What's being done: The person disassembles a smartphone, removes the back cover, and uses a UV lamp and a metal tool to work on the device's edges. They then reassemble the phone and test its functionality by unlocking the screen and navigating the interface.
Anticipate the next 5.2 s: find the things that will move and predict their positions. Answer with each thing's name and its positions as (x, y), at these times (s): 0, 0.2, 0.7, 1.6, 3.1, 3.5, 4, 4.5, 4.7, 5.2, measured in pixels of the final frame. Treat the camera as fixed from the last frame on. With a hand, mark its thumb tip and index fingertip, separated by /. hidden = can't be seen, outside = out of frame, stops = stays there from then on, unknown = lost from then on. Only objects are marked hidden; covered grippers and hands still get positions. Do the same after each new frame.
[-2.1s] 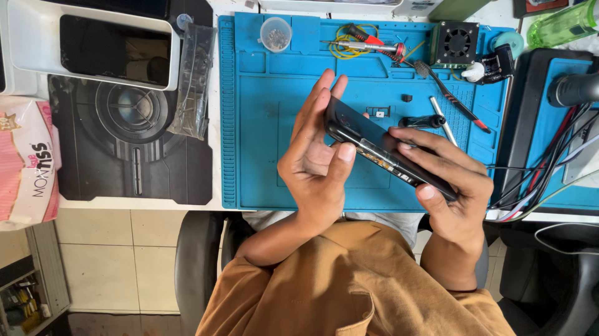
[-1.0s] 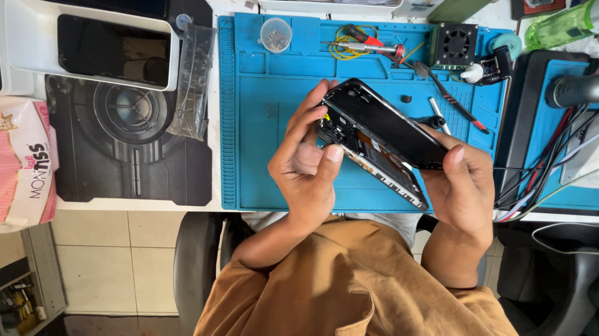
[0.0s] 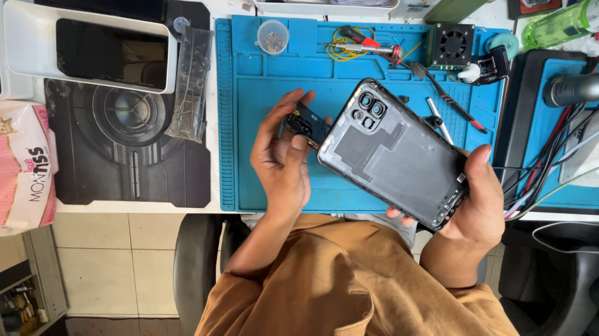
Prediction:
black phone back cover: (393, 154) (395, 159) (396, 167) (397, 138) (335, 157) (331, 161) (377, 174) (412, 159) (413, 153) (407, 149)
smartphone body with exposed battery: (314, 131) (317, 130) (320, 131) (320, 158) (313, 160) stops
thin red-handled needle tool: hidden hidden hidden hidden (430, 166) (427, 158) (474, 157) (506, 128) (500, 119) (484, 122)
left hand: (303, 134)/(295, 107) (313, 136)/(304, 109) (325, 138)/(311, 114) (285, 182)/(288, 137) (314, 180)/(282, 80) (308, 150)/(318, 80) (375, 167)/(380, 108) (416, 154)/(401, 101) (415, 151)/(399, 100) (409, 141)/(405, 106)
right hand: (494, 149)/(408, 143) (491, 148)/(407, 144) (482, 150)/(410, 155) (479, 137)/(407, 135) (376, 164)/(348, 167) (407, 162)/(412, 162) (474, 163)/(482, 155) (501, 126)/(495, 121) (490, 116)/(482, 116) (474, 120)/(468, 123)

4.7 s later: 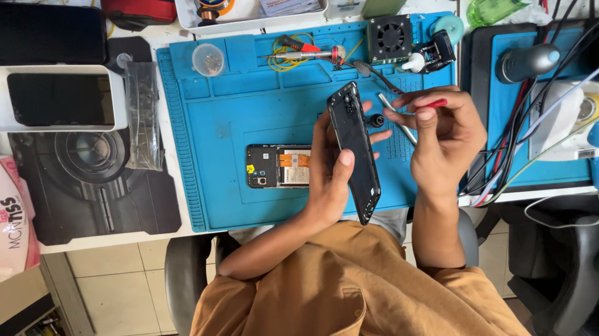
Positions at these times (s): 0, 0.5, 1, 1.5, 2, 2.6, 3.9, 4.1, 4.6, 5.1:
black phone back cover: (355, 152) (352, 148) (353, 148) (352, 151) (325, 196) (324, 207) stops
thin red-handled needle tool: (427, 106) (413, 112) (407, 115) (425, 104) (406, 155) (383, 186) (379, 186) stops
left hand: (347, 152)/(339, 101) (344, 142)/(348, 105) (346, 143)/(349, 105) (342, 144)/(350, 106) (323, 227)/(312, 125) (352, 277)/(288, 150) (354, 274)/(298, 152) stops
right hand: (422, 104)/(419, 103) (409, 110)/(408, 112) (403, 109)/(401, 115) (424, 102)/(420, 107) (405, 158)/(401, 151) (387, 185)/(400, 178) (380, 181)/(389, 175) (377, 182)/(385, 175) stops

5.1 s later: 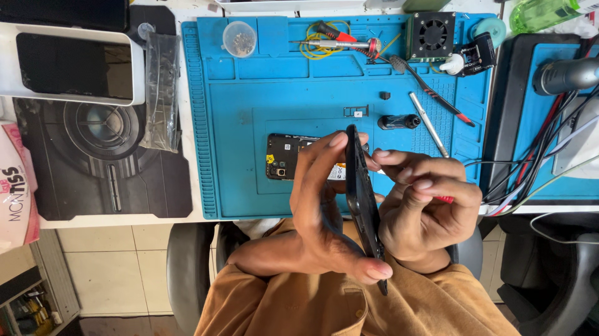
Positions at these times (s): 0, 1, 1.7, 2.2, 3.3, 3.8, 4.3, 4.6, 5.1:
black phone back cover: (364, 206) (363, 206) (360, 204) (359, 204) (360, 184) (358, 184) (357, 182) (373, 179) (383, 184)
thin red-handled needle tool: (422, 190) (422, 189) (421, 189) (419, 190) (450, 197) (452, 171) (461, 146) (454, 137) (452, 133)
left hand: (391, 278)/(335, 143) (380, 273)/(332, 142) (385, 273)/(331, 136) (385, 273)/(332, 136) (348, 236)/(371, 125) (345, 239)/(377, 133) (342, 239)/(382, 146) (357, 252)/(381, 150) (368, 255)/(381, 155)
right hand: (418, 186)/(426, 181) (419, 181)/(426, 178) (416, 182)/(424, 179) (412, 185)/(423, 180) (451, 198)/(462, 192) (459, 171)/(460, 168) (470, 149)/(463, 150) (461, 142)/(452, 146) (457, 135)/(450, 138)

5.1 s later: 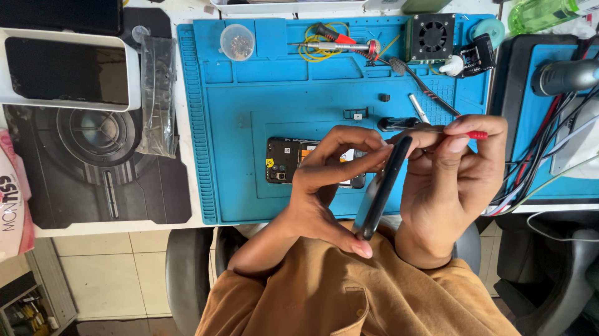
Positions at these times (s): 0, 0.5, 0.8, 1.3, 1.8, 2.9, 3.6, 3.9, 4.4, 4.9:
black phone back cover: (383, 187) (379, 183) (351, 176) (370, 182) (354, 156) (362, 155) (374, 176) stops
thin red-handled needle tool: (453, 135) (444, 128) (459, 133) (453, 171) (481, 142) (459, 133) (427, 167) (423, 168) (421, 164) (419, 165)
left hand: (368, 259)/(381, 157) (369, 253)/(376, 148) (334, 227)/(369, 136) (366, 235)/(376, 138) (371, 196)/(354, 130) (374, 193)/(363, 130) (381, 232)/(374, 148) stops
right hand: (459, 137)/(450, 139) (449, 129)/(440, 130) (470, 136)/(459, 134) (458, 177)/(464, 166) (491, 142)/(496, 138) (453, 125)/(465, 127) (433, 165)/(446, 161) (426, 167)/(438, 162) (424, 161)/(435, 158) (422, 163)/(433, 160)

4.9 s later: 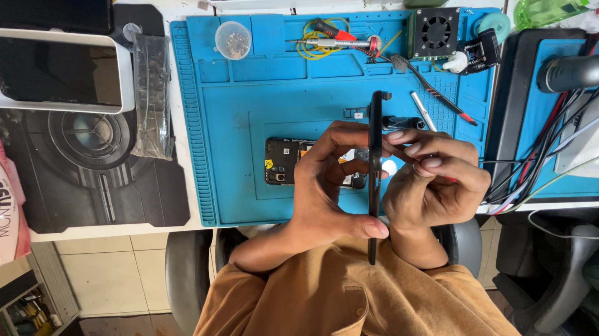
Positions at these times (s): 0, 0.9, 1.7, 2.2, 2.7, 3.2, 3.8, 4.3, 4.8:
black phone back cover: (375, 176) hidden (372, 176) (359, 183) (357, 192) (348, 186) (347, 155) (406, 175) (461, 188)
thin red-handled needle tool: (423, 165) (422, 165) (422, 167) (463, 187) (474, 206) (489, 207) (437, 151) (430, 143) (430, 143)
gray dome-shaped UV lamp: (571, 74) (571, 74) (571, 74) (571, 74) (571, 74) (571, 74) (571, 74) outside outside
right hand: (427, 164)/(438, 160) (424, 161)/(438, 158) (422, 166)/(437, 161) (463, 188)/(474, 188) (473, 210)/(481, 208) (477, 206)/(501, 204) (426, 144)/(434, 141) (559, 90)/outside (595, 125)/outside

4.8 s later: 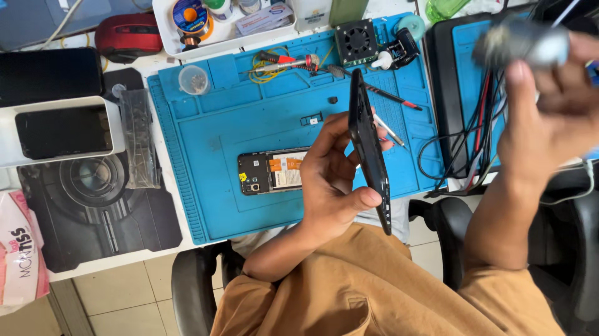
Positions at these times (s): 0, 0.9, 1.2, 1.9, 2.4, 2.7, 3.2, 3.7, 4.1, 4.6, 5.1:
black phone back cover: (369, 149) (360, 155) (362, 155) (364, 157) stops
gray dome-shaped UV lamp: (520, 47) (426, 146) (424, 143) (424, 146) (423, 147) (426, 149) (427, 151) (434, 154) stops
left hand: (376, 201)/(366, 122) (372, 220)/(352, 125) (372, 224)/(353, 125) (372, 225)/(353, 125) (372, 225)/(353, 127) (371, 223)/(354, 127) (371, 224)/(353, 127) (370, 224)/(356, 127) (371, 223)/(356, 128) (370, 225)/(356, 129) (366, 225)/(356, 128)
right hand: (504, 83)/(552, 62) (423, 175)/(475, 134) (421, 174)/(477, 136) (415, 177)/(474, 144) (416, 180)/(475, 145) (423, 181)/(480, 143) (425, 180)/(484, 145) (433, 183)/(488, 149) (434, 183)/(491, 149) (434, 183)/(492, 151) (432, 183)/(502, 158)

